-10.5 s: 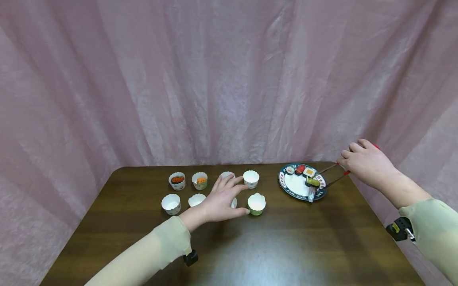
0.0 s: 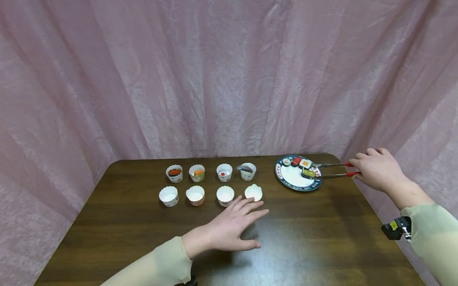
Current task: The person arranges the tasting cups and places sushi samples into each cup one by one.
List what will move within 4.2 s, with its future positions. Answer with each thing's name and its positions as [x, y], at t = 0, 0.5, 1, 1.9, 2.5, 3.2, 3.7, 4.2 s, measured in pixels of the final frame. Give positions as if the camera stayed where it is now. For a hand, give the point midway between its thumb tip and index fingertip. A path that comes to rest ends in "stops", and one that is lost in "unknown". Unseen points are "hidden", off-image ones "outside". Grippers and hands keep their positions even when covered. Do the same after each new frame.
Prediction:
metal tongs with red handles: [338, 170] [339, 172] [336, 172] [333, 172] [331, 173] [325, 164] [291, 151] [243, 153]
green-topped seaweed sushi: [308, 174] [308, 174] [309, 173] [308, 173] [306, 174] [303, 166] [268, 157] [222, 164]
left hand: [262, 226] [269, 237] [271, 239] [273, 241] [235, 210] [164, 194] [168, 196] [168, 196]
right hand: [349, 171] [349, 175] [345, 176] [343, 175] [341, 173] [339, 164] [304, 149] [256, 145]

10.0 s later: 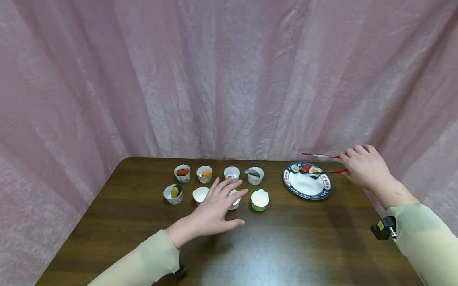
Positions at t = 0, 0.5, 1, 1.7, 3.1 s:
metal tongs with red handles: [328, 164] [339, 171] [339, 174] [336, 176] [341, 169]
left hand: [244, 205] [263, 215] [280, 234] [285, 232] [201, 193]
right hand: [340, 165] [348, 175] [347, 181] [347, 182] [355, 173]

